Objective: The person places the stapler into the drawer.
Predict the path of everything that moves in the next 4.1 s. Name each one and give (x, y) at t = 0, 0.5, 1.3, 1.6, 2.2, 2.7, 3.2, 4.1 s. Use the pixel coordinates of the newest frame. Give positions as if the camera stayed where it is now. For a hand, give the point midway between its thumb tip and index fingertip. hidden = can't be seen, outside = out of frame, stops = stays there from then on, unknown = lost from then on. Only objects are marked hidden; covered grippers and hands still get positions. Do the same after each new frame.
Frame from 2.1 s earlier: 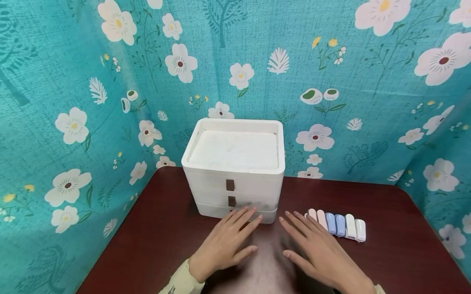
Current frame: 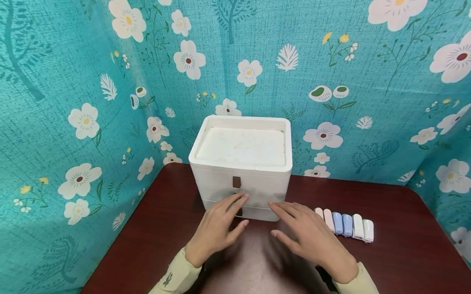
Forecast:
left hand: (252, 208) (250, 206) (243, 200) (239, 197) (227, 190) (217, 184) (203, 173) (198, 160)
right hand: (275, 219) (271, 216) (265, 210) (264, 208) (260, 206) (258, 204) (256, 202) (249, 195)

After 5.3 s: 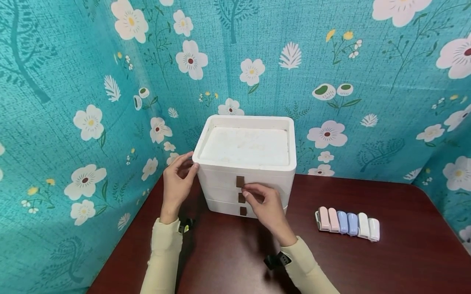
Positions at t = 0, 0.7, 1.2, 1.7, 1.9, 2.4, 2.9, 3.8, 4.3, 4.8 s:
white drawer with brown pull tab: (243, 179) (243, 179) (243, 178) (243, 182) (243, 185) (241, 192) (240, 195) (240, 200) (239, 205) (237, 215)
right hand: (247, 191) (242, 190) (242, 190) (242, 194) (241, 197) (240, 205) (240, 209) (240, 215) (238, 221) (235, 232)

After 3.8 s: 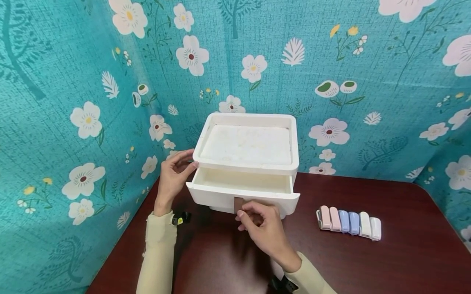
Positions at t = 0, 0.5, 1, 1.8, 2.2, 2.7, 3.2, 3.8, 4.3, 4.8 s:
white drawer with brown pull tab: (241, 199) (241, 204) (239, 215) (239, 220) (239, 224) stops
right hand: (242, 215) (240, 221) (237, 233) (237, 238) (236, 242) (234, 246) (238, 248) (256, 242) (292, 217) (313, 197)

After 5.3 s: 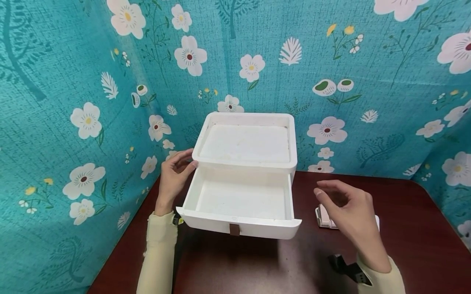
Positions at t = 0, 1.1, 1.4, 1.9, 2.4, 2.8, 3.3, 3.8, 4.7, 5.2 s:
small pink stapler: (322, 216) (322, 216) (322, 216) (322, 216) (316, 214) (313, 212) (310, 212) (310, 210) (304, 199) (296, 195)
right hand: (320, 187) (325, 190) (324, 193) (325, 195) (326, 200) (323, 205) (322, 207) (323, 204) (324, 196) (325, 191)

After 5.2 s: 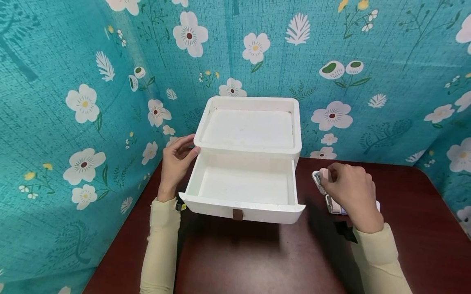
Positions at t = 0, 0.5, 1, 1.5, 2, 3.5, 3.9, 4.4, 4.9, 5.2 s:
small pink stapler: (320, 180) (320, 174) (321, 166) (320, 160) (317, 152) (267, 150) (254, 159) (241, 163) (232, 170) (228, 174)
right hand: (330, 180) (331, 175) (331, 165) (330, 153) (324, 146) (272, 149) (262, 156) (250, 161) (239, 167) (232, 171)

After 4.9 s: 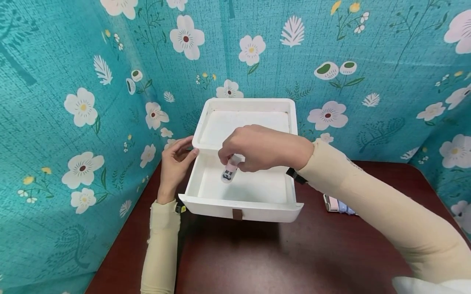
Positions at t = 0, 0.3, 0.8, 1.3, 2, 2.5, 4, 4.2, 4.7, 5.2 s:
small pink stapler: (230, 170) (226, 174) (224, 180) stops
right hand: (237, 167) (231, 172) (229, 178) (228, 179) (220, 181) (222, 168) (279, 144) (290, 144) (317, 148) (327, 159)

